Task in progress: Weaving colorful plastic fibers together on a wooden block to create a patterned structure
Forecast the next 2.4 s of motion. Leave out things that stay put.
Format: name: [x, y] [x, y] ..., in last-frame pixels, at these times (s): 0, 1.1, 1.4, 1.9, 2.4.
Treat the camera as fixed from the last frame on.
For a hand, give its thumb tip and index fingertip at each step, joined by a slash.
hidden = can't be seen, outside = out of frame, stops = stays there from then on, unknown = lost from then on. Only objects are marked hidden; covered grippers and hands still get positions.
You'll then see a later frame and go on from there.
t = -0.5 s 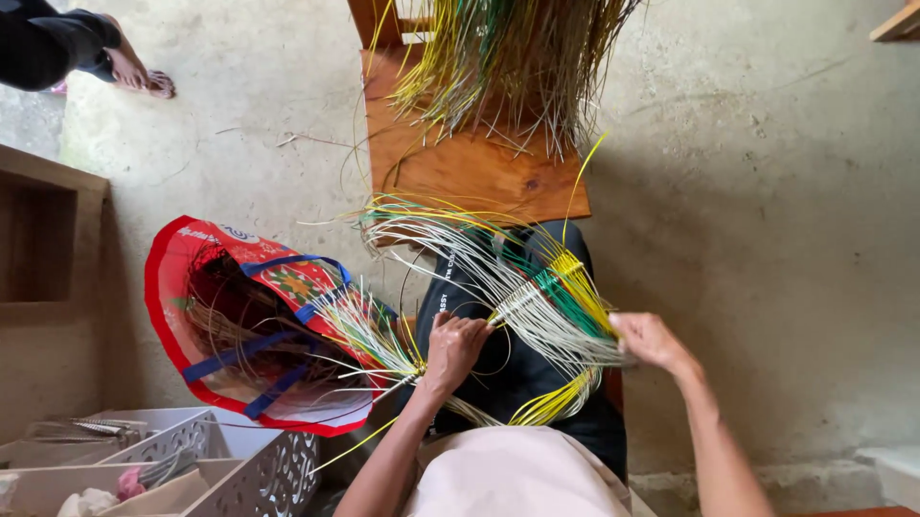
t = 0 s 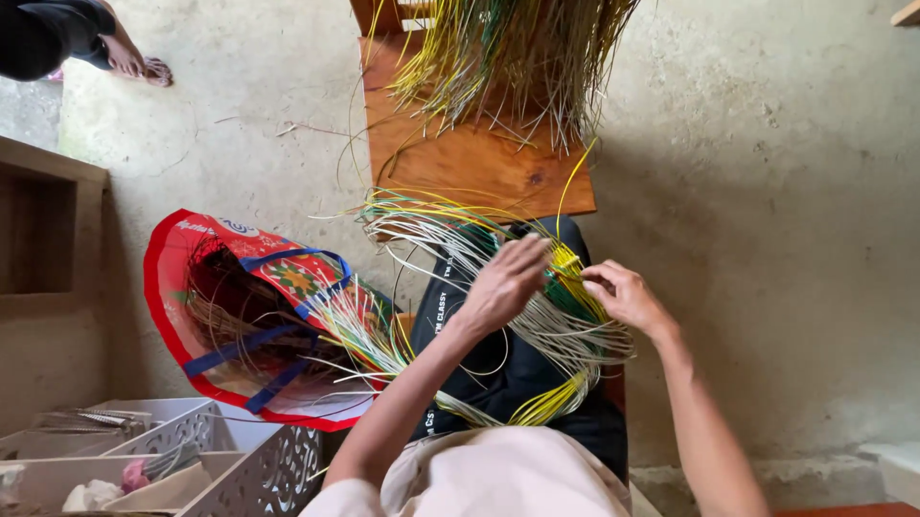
left hand: [551, 280]/[551, 261] [576, 311]/[576, 263] [575, 312]/[578, 265] [564, 267]/[569, 255] [577, 250]/[567, 246]
right hand: [588, 288]/[585, 277] [554, 243]/[562, 245] [565, 249]/[574, 249] [576, 245]/[578, 248] [576, 242]/[579, 245]

